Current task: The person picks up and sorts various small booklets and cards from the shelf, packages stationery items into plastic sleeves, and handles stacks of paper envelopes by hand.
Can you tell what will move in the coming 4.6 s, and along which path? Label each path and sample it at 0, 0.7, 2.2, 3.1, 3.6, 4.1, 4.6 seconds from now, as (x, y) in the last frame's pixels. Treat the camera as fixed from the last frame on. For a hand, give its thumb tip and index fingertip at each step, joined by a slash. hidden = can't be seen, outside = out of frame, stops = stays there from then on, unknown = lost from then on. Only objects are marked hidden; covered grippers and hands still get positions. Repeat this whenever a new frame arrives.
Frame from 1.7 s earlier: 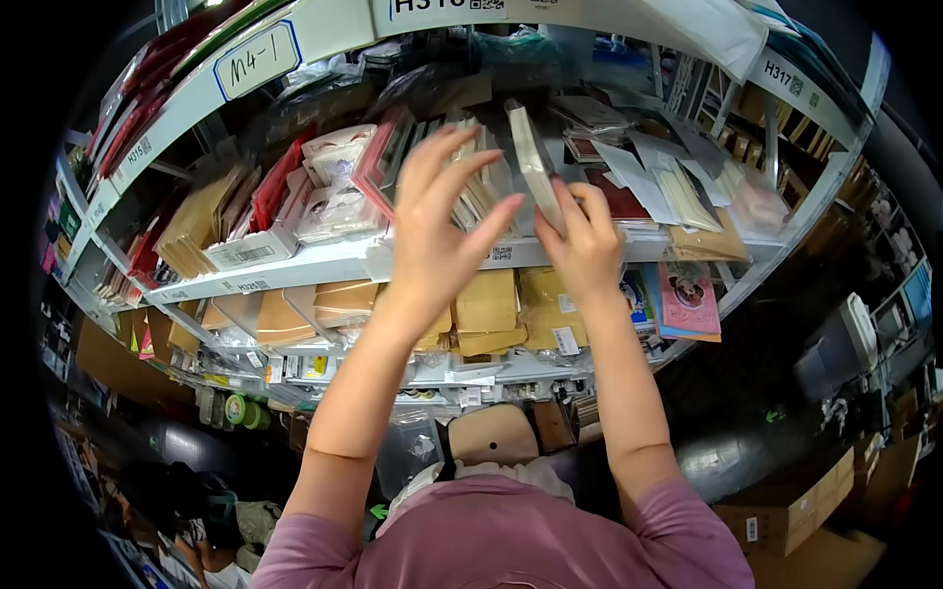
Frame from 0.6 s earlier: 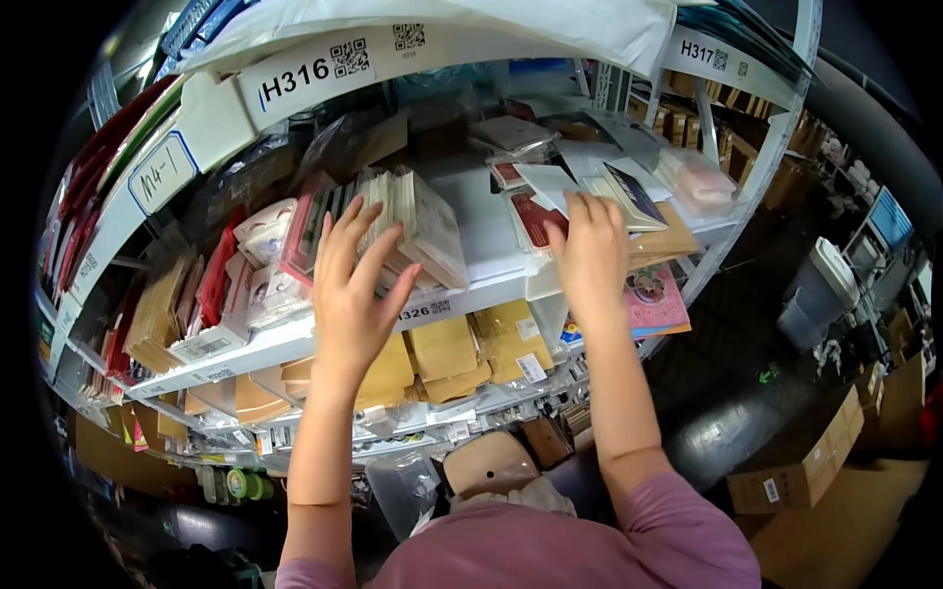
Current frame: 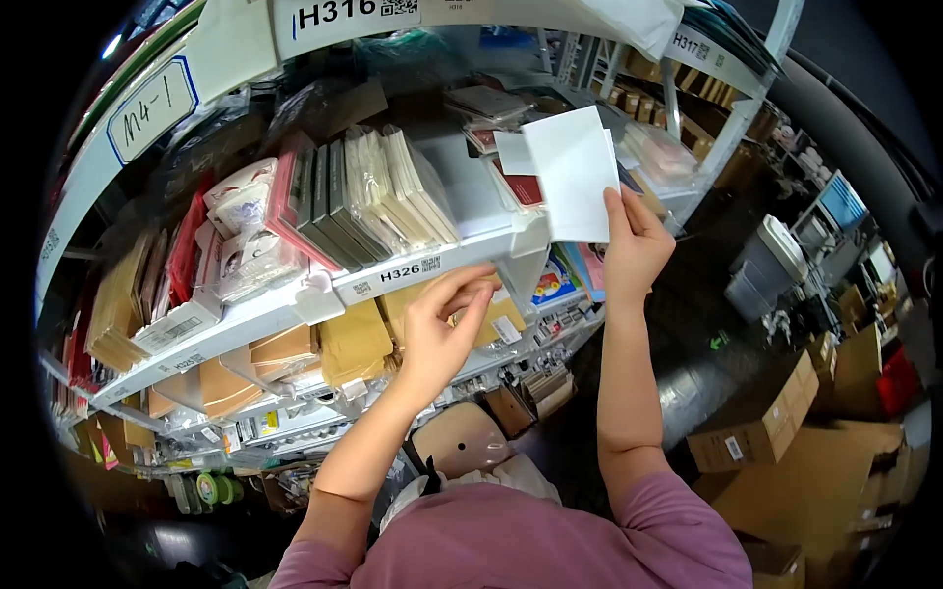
white paper envelopes: (572, 174) (477, 366) (639, 246) (538, 262) (537, 254) (588, 245) (621, 237)
white paper envelope: (514, 153) (514, 153) (514, 153) (568, 158) (534, 259) hidden hidden
white paper envelope: (610, 148) (610, 148) (610, 148) (610, 148) (610, 148) (609, 146) (581, 144)
left hand: (485, 293)/(491, 273) (467, 336)/(459, 295) (646, 256)/(618, 228) (537, 261)/(532, 246) (535, 253)/(545, 241) (575, 252)/(568, 226) (610, 237)/(606, 222)
right hand: (612, 195)/(613, 185) (495, 412)/(490, 388) (658, 282)/(659, 264) (621, 175)/(614, 173) (593, 286)/(594, 274) (652, 160)/(648, 150) (612, 166)/(614, 150)

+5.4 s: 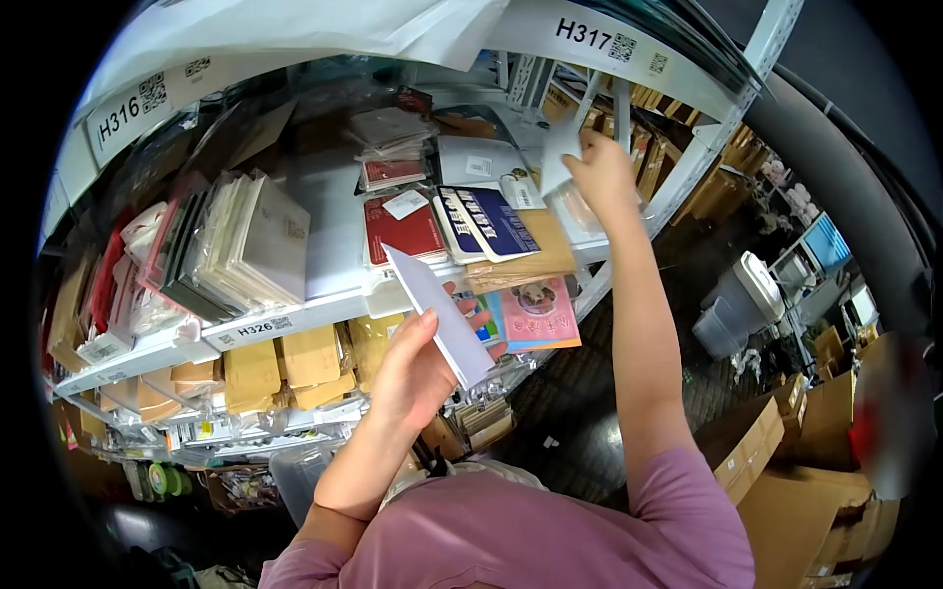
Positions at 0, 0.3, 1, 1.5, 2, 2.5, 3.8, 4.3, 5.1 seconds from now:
white paper envelopes: (439, 315) (458, 316) (497, 380) (454, 382) (334, 317) (284, 233) (291, 242) stops
white paper envelope: (560, 155) (514, 287) (504, 372) hidden hidden hidden hidden hidden hidden
navy booklet with white characters: (500, 221) (500, 221) (500, 221) (500, 221) (500, 221) (500, 221) (492, 219) (494, 221) (550, 181)
navy booklet with white characters: (460, 221) (460, 221) (460, 221) (460, 221) (460, 221) (460, 221) (460, 221) (460, 221) (481, 198)
white card pack in clear sleeve: hidden hidden hidden hidden hidden hidden (436, 233) (447, 195) (467, 133)
left hand: (428, 313)/(456, 287) (470, 317)/(460, 283) (503, 397)/(523, 343) (455, 386)/(467, 335) (304, 311)/(349, 299) (294, 332)/(277, 307) (406, 251)/(400, 227) (428, 263)/(421, 237) (458, 219)/(427, 186)
right hand: (562, 159)/(581, 144) (542, 310)/(541, 280) (509, 474)/(484, 319) (466, 455)/(406, 351) (372, 384)/(369, 374) (288, 282)/(293, 281) (513, 242)/(519, 218) (483, 241)/(506, 195) (528, 201)/(547, 174)

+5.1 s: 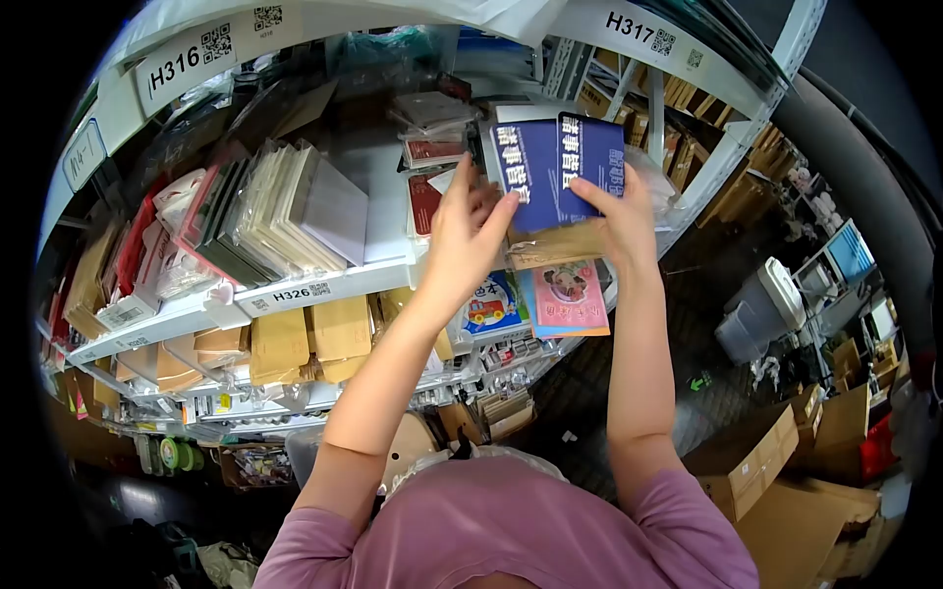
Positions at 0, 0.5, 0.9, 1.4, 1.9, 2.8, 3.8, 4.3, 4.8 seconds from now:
white paper envelopes: (336, 211) (336, 211) (336, 211) (336, 211) (336, 211) (336, 211) (361, 181) (323, 343) (349, 346)
navy booklet with white characters: (591, 166) (595, 216) (522, 261) hidden hidden hidden hidden hidden hidden
navy booklet with white characters: (529, 175) (478, 225) (463, 271) (451, 240) (546, 210) (539, 192) stops
white card pack in clear sleeve: (519, 113) (491, 155) (463, 194) (591, 184) (654, 250) (355, 317) (283, 354) (276, 364) (291, 353)
left hand: (508, 192)/(477, 161) (476, 231)/(465, 208) (448, 272)/(450, 251) (433, 232)/(411, 208) (535, 181)/(536, 157) (327, 376)/(332, 339) (272, 391)/(265, 355) (339, 419)/(305, 342) (321, 372)/(328, 330)
right hand: (573, 181)/(590, 158) (615, 216)/(603, 198) (496, 264)/(509, 238) (632, 221)/(643, 193) (670, 292)/(670, 286) (395, 389)/(378, 361) (388, 234)/(384, 209) (378, 370)/(351, 360) (405, 379)/(378, 365)

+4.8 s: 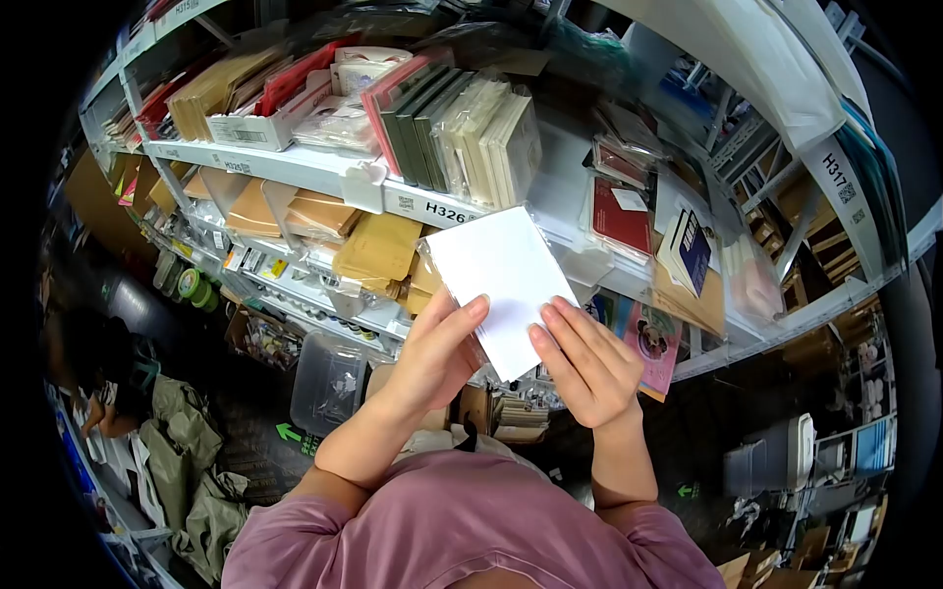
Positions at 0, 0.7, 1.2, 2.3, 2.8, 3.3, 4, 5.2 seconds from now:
white paper envelopes: (502, 290) (524, 251) (509, 260) hidden hidden hidden hidden hidden
navy booklet with white characters: (691, 252) (691, 252) (691, 252) (691, 252) (691, 252) (683, 244) (631, 203) (618, 210)
white card pack in clear sleeve: (438, 265) (436, 263) (498, 281) (526, 145) (531, 159) stops
red card packs in clear sleeves: (620, 215) (620, 215) (620, 215) (620, 215) (620, 215) (620, 215) (620, 230) (626, 184)
left hand: (479, 299)/(492, 265) (435, 263)/(478, 232) (459, 259)/(485, 237) (507, 217)/(513, 200) (546, 259)/(549, 244) (603, 205)/(599, 166) (605, 179)/(610, 178) (607, 199)/(591, 136)
right hand: (550, 348)/(538, 323) (574, 322)/(569, 284) (587, 309)/(606, 281) (520, 188)/(534, 181) (723, 271)/(735, 258) (673, 257)/(717, 234) (634, 200)/(635, 202) (629, 231)/(648, 182)

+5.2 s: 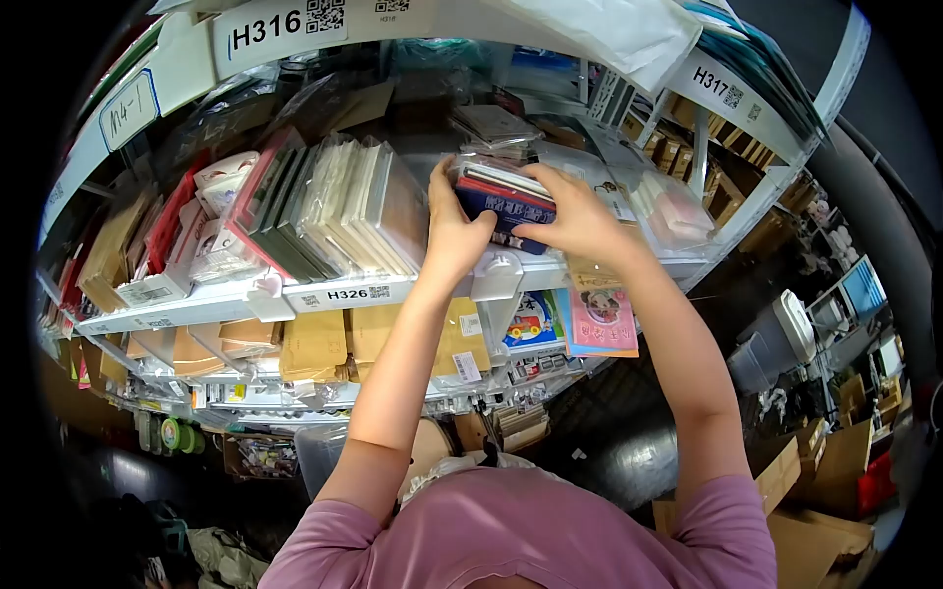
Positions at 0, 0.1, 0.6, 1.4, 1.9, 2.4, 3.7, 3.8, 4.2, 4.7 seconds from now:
navy booklet with white characters: (502, 218) (500, 215) (504, 201) (541, 211) (536, 217) (497, 219) (411, 377) (400, 382) (374, 392) (424, 368)
white card pack with round stickers: (504, 165) (503, 167) (544, 194) (573, 192) (576, 186) (616, 196) (489, 194) (446, 195) (412, 211) (412, 213)
red card packs in clear sleeves: (502, 187) (501, 189) (523, 206) (552, 206) (553, 211) (531, 217) (456, 366) (446, 370) (419, 380) (476, 359)
left hand: (488, 211)/(449, 156) (488, 213)/(443, 158) (547, 192)/(493, 166) (580, 201)/(521, 177) (575, 208)/(519, 181) (514, 185)/(546, 188) (428, 351)/(467, 333) (417, 359)/(456, 338) (380, 369)/(423, 350) (442, 343)/(481, 321)
right hand: (520, 234)/(520, 177) (524, 229)/(527, 181) (538, 255)/(556, 205) (587, 238)/(582, 215) (598, 235)/(585, 217) (656, 214)/(674, 182) (506, 186)/(520, 169) (450, 192)/(464, 174) (438, 240)/(433, 209) (524, 442)/(528, 361)

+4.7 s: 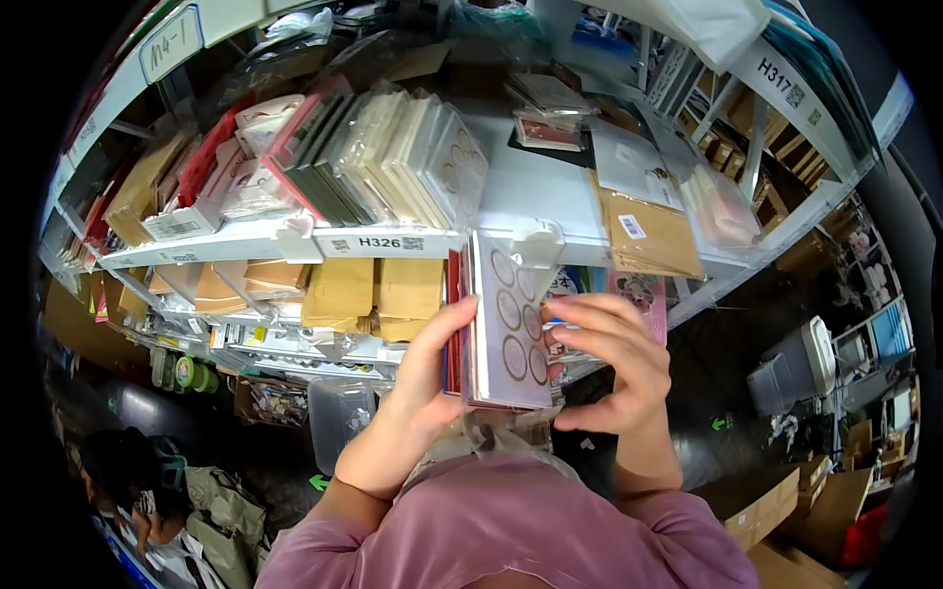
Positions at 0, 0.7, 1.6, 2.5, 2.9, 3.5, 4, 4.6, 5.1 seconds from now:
navy booklet with white characters: (448, 324) (522, 322) (637, 168) (619, 201) stops
red card packs in clear sleeves: (504, 324) (558, 312) (743, 277) (672, 329) (596, 367) (586, 379) (589, 381) (577, 371) (578, 350)
left hand: (471, 297)/(514, 284) (533, 270)/(569, 269) (651, 206)/(596, 133) (662, 316)/(677, 230) (569, 360)/(581, 269) (560, 376)/(571, 321) (591, 358)/(580, 264) (570, 323)/(555, 320) (565, 283)/(562, 288)
right hand: (540, 418)/(559, 330) (587, 364)/(610, 341) (769, 325)/(771, 311) (713, 323)/(707, 296) (674, 325)/(697, 261) (604, 378)/(599, 346) (601, 373)/(594, 351) (598, 310)/(588, 302) (622, 282)/(615, 270)

